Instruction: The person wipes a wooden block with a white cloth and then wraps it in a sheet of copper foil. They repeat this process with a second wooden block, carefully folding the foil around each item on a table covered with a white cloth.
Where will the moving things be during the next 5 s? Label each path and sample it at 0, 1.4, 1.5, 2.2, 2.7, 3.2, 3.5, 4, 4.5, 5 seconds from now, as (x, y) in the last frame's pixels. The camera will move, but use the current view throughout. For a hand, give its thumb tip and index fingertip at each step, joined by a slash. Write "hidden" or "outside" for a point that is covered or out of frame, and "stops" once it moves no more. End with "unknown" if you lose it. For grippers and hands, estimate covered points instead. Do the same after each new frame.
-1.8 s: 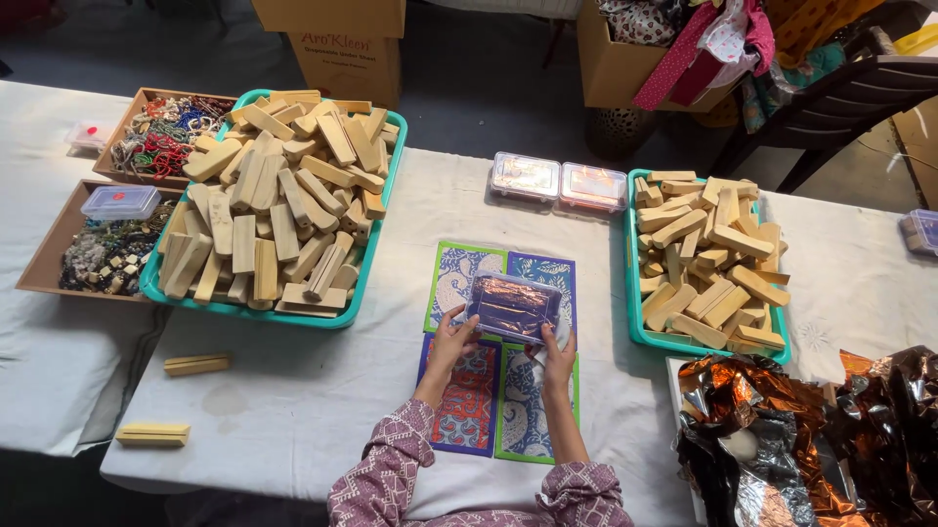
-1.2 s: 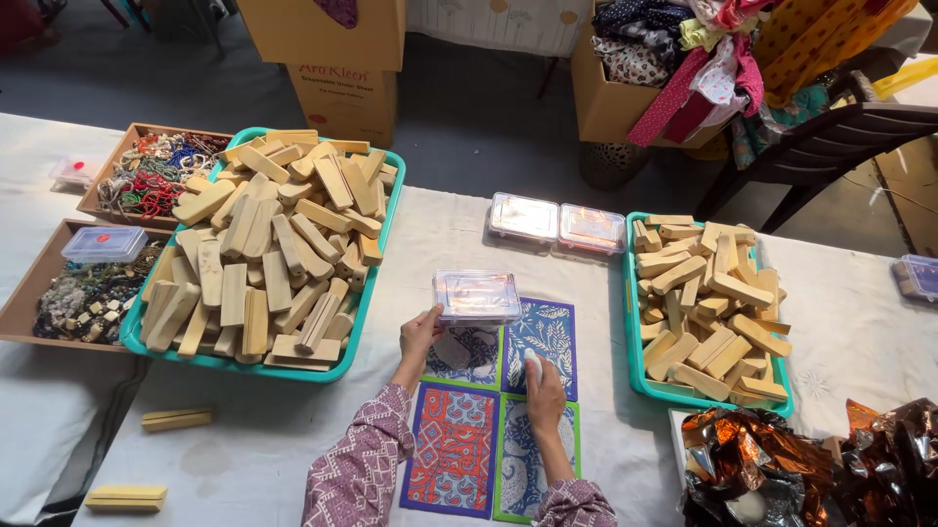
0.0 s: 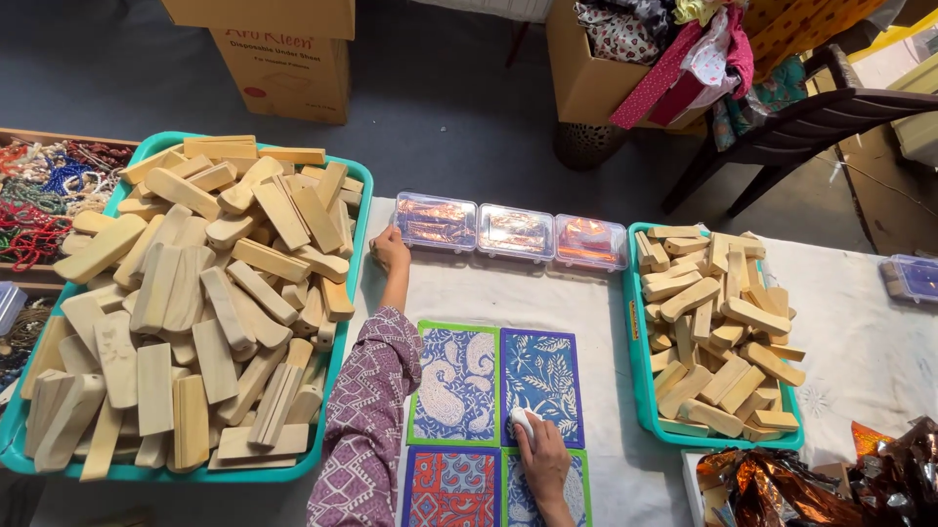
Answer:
small white wiping cloth: (522, 422) (529, 426) (527, 430) (530, 445) (500, 400) (507, 410) stops
pale wooden block: hidden hidden hidden hidden hidden (689, 389) (689, 389) (688, 390) (491, 430) (476, 457)
left hand: (396, 227)/(390, 223) outside/(462, 489) outside/(474, 504) outside (472, 481)/(458, 442) (467, 482)/(454, 446) (465, 483)/(453, 447) (466, 480)/(455, 446) (500, 454)/(486, 425) (475, 474)/(475, 453)
right hand: (519, 426)/(527, 412) (524, 435)/(546, 412) (519, 442)/(547, 422) (522, 461)/(545, 439) (485, 437)/(503, 401) (603, 398)/(626, 379) (688, 407)/(709, 382) (686, 414)/(697, 394) (603, 375)/(616, 360) (650, 367)/(688, 354)

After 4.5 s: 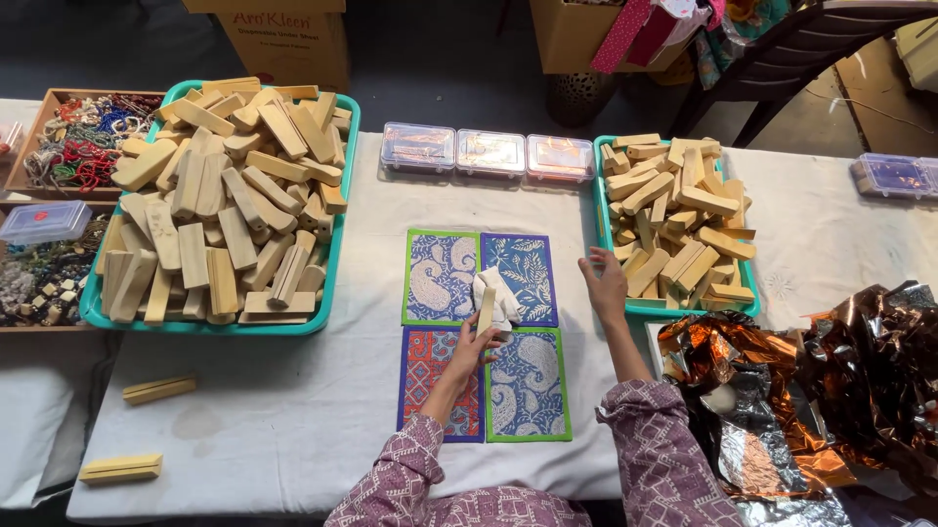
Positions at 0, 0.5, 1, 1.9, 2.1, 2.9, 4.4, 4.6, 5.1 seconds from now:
small white wiping cloth: (498, 297) (498, 297) (498, 297) (476, 300) (474, 320) (500, 333) (490, 328) (490, 340) (520, 293)
pale wooden block: (485, 310) (474, 335) (463, 323) (466, 318) (468, 318) (475, 320) (501, 303) (467, 311) (506, 331)
pale wooden block: (633, 266) (643, 254) (489, 323) (494, 394) stops
left hand: (494, 329)/(484, 315) (474, 349)/(475, 340) (472, 337)/(463, 324) (464, 325)/(468, 316) (473, 333)/(479, 317) (480, 331)/(453, 289) (499, 351)/(460, 312) (486, 342)/(436, 306) (493, 341)/(496, 330)
right hand: (580, 260)/(592, 250) (627, 261)/(659, 245) (474, 338)/(487, 314) (494, 307)/(497, 292) (482, 301)/(489, 281) (504, 308)/(489, 319) (501, 307)/(511, 294) (493, 315)/(484, 316) (532, 286)/(523, 284)

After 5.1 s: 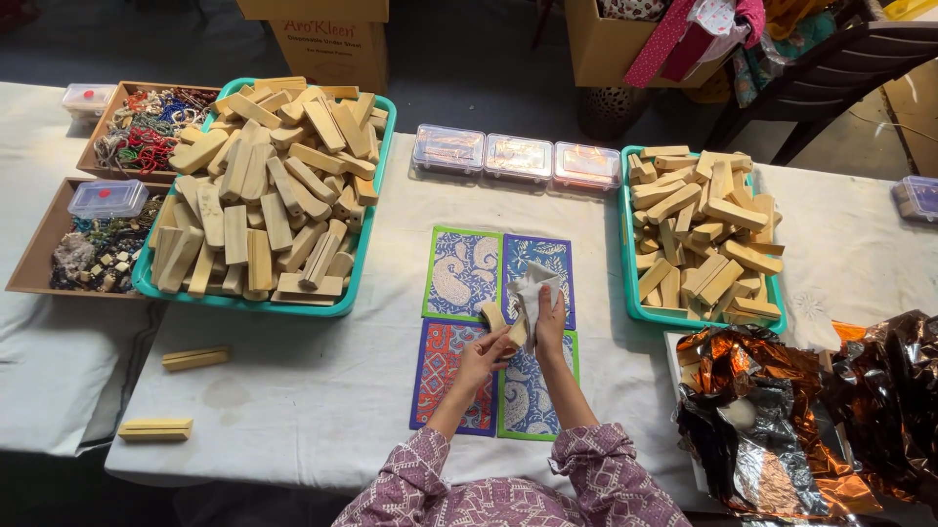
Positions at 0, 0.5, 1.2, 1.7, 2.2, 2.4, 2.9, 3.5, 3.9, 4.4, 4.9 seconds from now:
small white wiping cloth: (535, 293) (503, 342) (493, 316) (516, 321) (516, 297) (528, 294) (513, 336) (529, 305) (507, 327) (507, 337) (516, 319)
pale wooden block: (519, 328) (471, 327) (448, 307) (504, 311) (509, 309) (523, 312) (479, 309) (515, 317) (474, 311) (494, 316) (507, 323)
left hand: (506, 338)/(509, 328) (491, 338)/(441, 300) (447, 323)/(440, 321) (510, 338)/(496, 315) (511, 342)/(503, 311) (524, 354)/(521, 322) (498, 327)/(448, 291) (520, 350)/(488, 299) (495, 330)/(452, 287) (493, 322)/(480, 299) (514, 353)/(503, 317)
right hand: (547, 286)/(538, 284) (501, 320)/(491, 326) (488, 338)/(494, 310) (522, 315)/(515, 306) (515, 301)/(517, 289) (531, 293)/(528, 287) (505, 311)/(496, 312) (527, 301)/(511, 305) (503, 326)/(497, 322) (534, 316)/(500, 316) (520, 310)/(511, 302)

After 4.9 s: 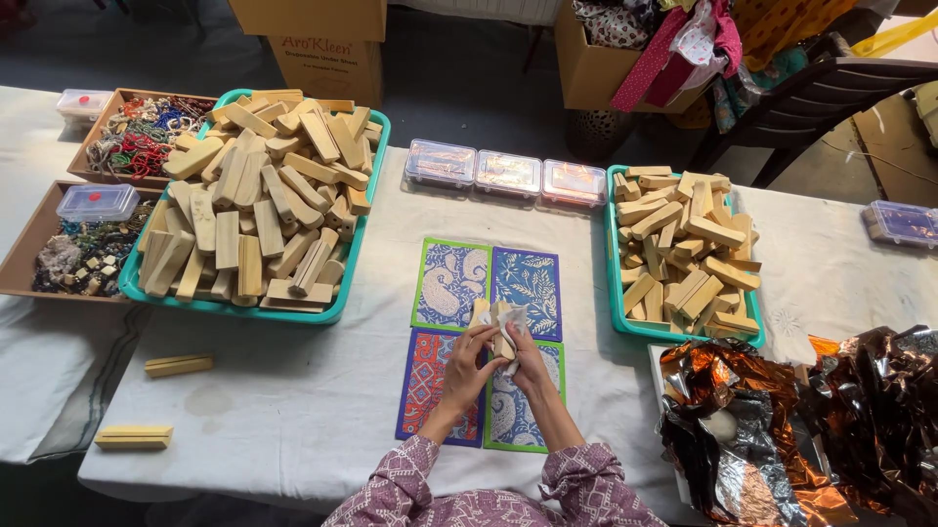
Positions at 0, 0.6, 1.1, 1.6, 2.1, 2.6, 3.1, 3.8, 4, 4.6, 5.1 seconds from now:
small white wiping cloth: (509, 329) (532, 316) (495, 337) (531, 318) (493, 341) (507, 321) (508, 321) (531, 323) (542, 314) (524, 324) (520, 320)
pale wooden block: (500, 334) (509, 336) (500, 306) (510, 339) (493, 307) (485, 346) (507, 338) (505, 344) (526, 345) (508, 316) (503, 326)
pale wooden block: (479, 313) (479, 313) (479, 313) (479, 313) (479, 313) (479, 313) (479, 313) (479, 313) (479, 313) (479, 323) (458, 319)
left hand: (506, 363)/(496, 327) (498, 356)/(500, 329) (496, 347)/(462, 299) (494, 355)/(496, 332) (491, 349)/(462, 306) (492, 342)/(488, 331) (508, 352)/(465, 304) (497, 338)/(487, 333) (516, 360)/(515, 343) (508, 355)/(483, 318) (465, 336)/(441, 310)
right hand: (513, 321)/(504, 313) (531, 307)/(525, 302) (500, 326)/(494, 321) (533, 311)/(526, 310) (496, 329)/(492, 322) (508, 316)/(504, 306) (516, 318)/(504, 314) (539, 318)/(523, 317) (547, 312)/(537, 308) (525, 322)/(519, 320) (526, 318)/(525, 310)

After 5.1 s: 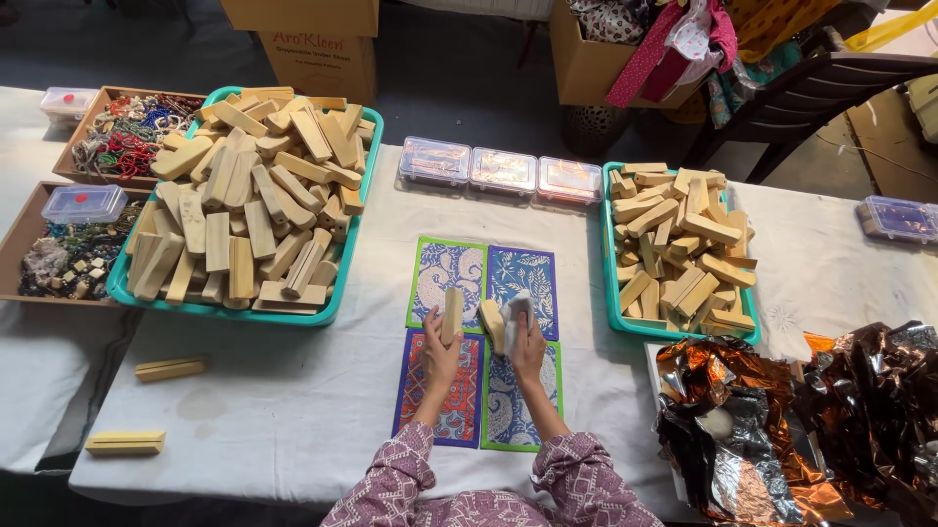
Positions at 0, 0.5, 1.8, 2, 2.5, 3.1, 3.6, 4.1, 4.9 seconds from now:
small white wiping cloth: (516, 315) (499, 318) (495, 335) (510, 339) (656, 283) (647, 290) stops
pale wooden block: (492, 325) (492, 325) (492, 325) (492, 325) (492, 325) (492, 325) (502, 314) (500, 321) (503, 305)
pale wooden block: (451, 315) (497, 341) (484, 330) (502, 350) (497, 330) (465, 330) (455, 326) (491, 320) (501, 300)
left hand: (461, 332)/(436, 306) (500, 353)/(472, 304) (511, 371)/(483, 308) (499, 359)/(492, 324) (490, 342)/(478, 343) (446, 331)/(460, 334) (449, 332)/(451, 327) (491, 331)/(487, 312) (492, 316)/(483, 286)
right hand: (521, 313)/(520, 305) (508, 312)/(499, 309) (499, 336)/(488, 338) (516, 337)/(508, 343) (650, 283)/(670, 276) (541, 315)/(561, 292) (507, 320)/(516, 291) (505, 309)/(504, 300) (504, 318)/(520, 283)

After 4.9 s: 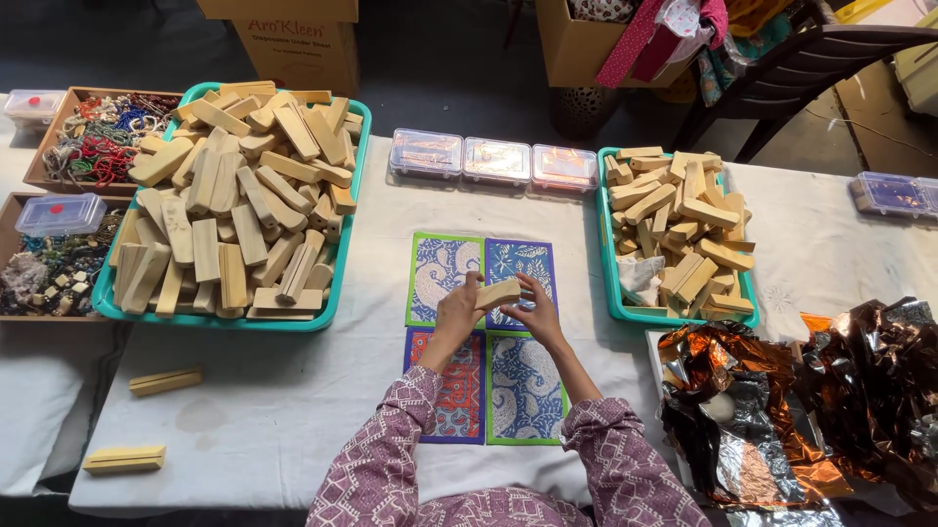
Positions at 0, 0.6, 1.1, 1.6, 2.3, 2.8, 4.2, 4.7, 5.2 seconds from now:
pale wooden block: (500, 297) (490, 312) stops
left hand: (487, 307)/(477, 277) (473, 318)/(479, 294) (471, 318)/(480, 295) (471, 312)/(480, 293) (477, 329)/(453, 296) (443, 332)/(440, 321) (459, 328)/(452, 311) (472, 325)/(467, 310) (473, 333)/(469, 320)
right hand: (500, 309)/(515, 272) (504, 316)/(500, 292) (507, 320)/(505, 297) (511, 315)/(507, 291) (581, 306)/(596, 291) (747, 362)/(795, 371) (748, 374)/(773, 379) (767, 346)/(787, 349) (758, 353)/(767, 365)

